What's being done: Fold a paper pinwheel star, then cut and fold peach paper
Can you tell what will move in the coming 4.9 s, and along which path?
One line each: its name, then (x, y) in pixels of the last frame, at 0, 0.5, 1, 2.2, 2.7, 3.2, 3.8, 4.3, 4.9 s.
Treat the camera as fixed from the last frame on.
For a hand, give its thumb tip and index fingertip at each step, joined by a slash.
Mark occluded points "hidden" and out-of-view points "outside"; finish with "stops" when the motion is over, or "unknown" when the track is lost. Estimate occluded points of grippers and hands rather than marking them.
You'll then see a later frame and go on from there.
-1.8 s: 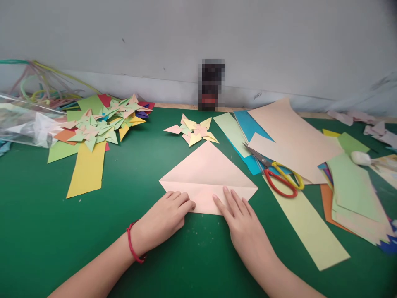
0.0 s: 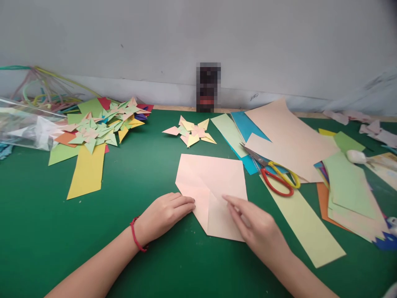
peach origami paper sheet: (212, 192) (214, 193) (224, 180) (213, 187) (209, 187) stops
left hand: (188, 211)/(196, 208) (189, 210)/(195, 209) (189, 209)/(194, 190) (157, 177)/(167, 166) (193, 215)/(196, 199) (191, 213)/(191, 212) (204, 185)/(206, 166) (200, 182)/(205, 167) (202, 182)/(208, 169)
right hand: (235, 210)/(224, 197) (246, 188)/(244, 173) (251, 192)/(248, 177) (243, 211)/(235, 209) (221, 215)/(217, 217) (220, 215)/(221, 219) (219, 212)/(221, 217) (217, 199)/(215, 193) (216, 197)/(214, 199)

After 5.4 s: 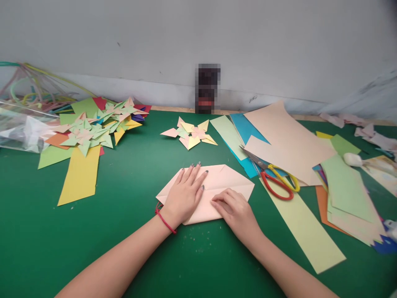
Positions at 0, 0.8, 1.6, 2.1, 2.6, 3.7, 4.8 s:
right hand: (216, 201)/(215, 204) (216, 201)/(215, 204) (216, 206)/(212, 205) (206, 213)/(201, 212) (191, 220)/(198, 208) (236, 210)/(238, 221) (233, 209)/(236, 219)

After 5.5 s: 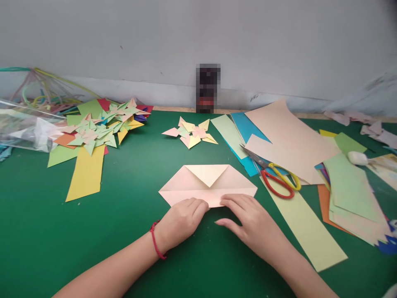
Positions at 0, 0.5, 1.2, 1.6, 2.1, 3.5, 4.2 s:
left hand: (204, 213)/(207, 214) (199, 195)/(200, 194) (206, 204)/(210, 195) (206, 208)/(203, 210) (208, 214)/(203, 215) (206, 218)/(207, 220) (204, 204)/(203, 207)
right hand: (222, 215)/(224, 208) (225, 195)/(228, 202) (222, 193)/(229, 199) (226, 207)/(227, 208) (230, 210)/(224, 211) (237, 215)/(223, 212) (230, 208)/(227, 211)

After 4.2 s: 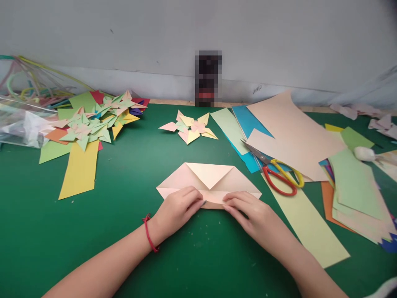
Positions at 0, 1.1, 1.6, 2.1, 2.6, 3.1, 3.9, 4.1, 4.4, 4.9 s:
left hand: (203, 203)/(202, 206) (205, 210)/(214, 196) (214, 222)/(215, 200) (215, 225)/(215, 199) (217, 231)/(217, 200) (218, 235)/(219, 200) (218, 238)/(219, 203) (218, 239)/(214, 204) (205, 232)/(183, 200) (192, 194)/(179, 194)
right hand: (230, 206)/(226, 209) (223, 193)/(223, 197) (224, 192)/(224, 197) (224, 192)/(224, 197) (224, 193)/(225, 196) (226, 195)/(225, 197) (223, 194)/(227, 202) stops

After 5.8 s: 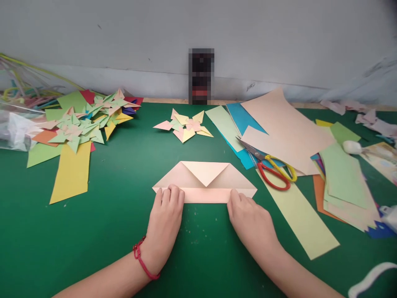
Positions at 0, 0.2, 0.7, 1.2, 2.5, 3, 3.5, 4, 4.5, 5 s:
peach origami paper sheet: (205, 183) (204, 183) (204, 183) (204, 184) (191, 225) (204, 184) (204, 192) stops
left hand: (173, 200)/(175, 198) (180, 202)/(186, 194) (188, 199)/(187, 200) (195, 207)/(200, 202) (183, 190)/(189, 198) (200, 209)/(204, 187) (198, 211)/(203, 183) (196, 206)/(202, 184) (200, 206)/(199, 180) (199, 206)/(198, 181)
right hand: (236, 199)/(236, 207) (223, 196)/(227, 207) (215, 195)/(220, 205) (205, 212)/(201, 207) (222, 192)/(217, 191) (227, 182)/(229, 177) (237, 181)/(235, 166) (208, 196)/(203, 176) (208, 195)/(208, 172) (209, 195)/(207, 173)

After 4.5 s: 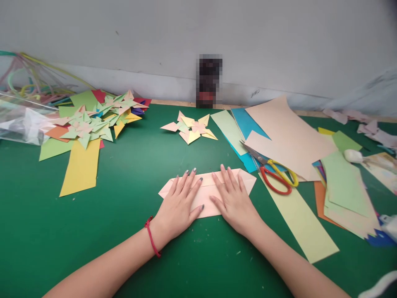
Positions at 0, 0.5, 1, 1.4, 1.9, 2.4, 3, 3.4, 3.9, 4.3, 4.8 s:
left hand: (203, 206)/(203, 181) (202, 205)/(203, 181) (203, 206)/(203, 182) (200, 204)/(195, 179) (201, 205)/(196, 179) (206, 207)/(206, 183) (201, 206)/(207, 183) (199, 207)/(206, 186) (200, 212)/(204, 208) (197, 207)/(201, 205) (195, 198)/(201, 193)

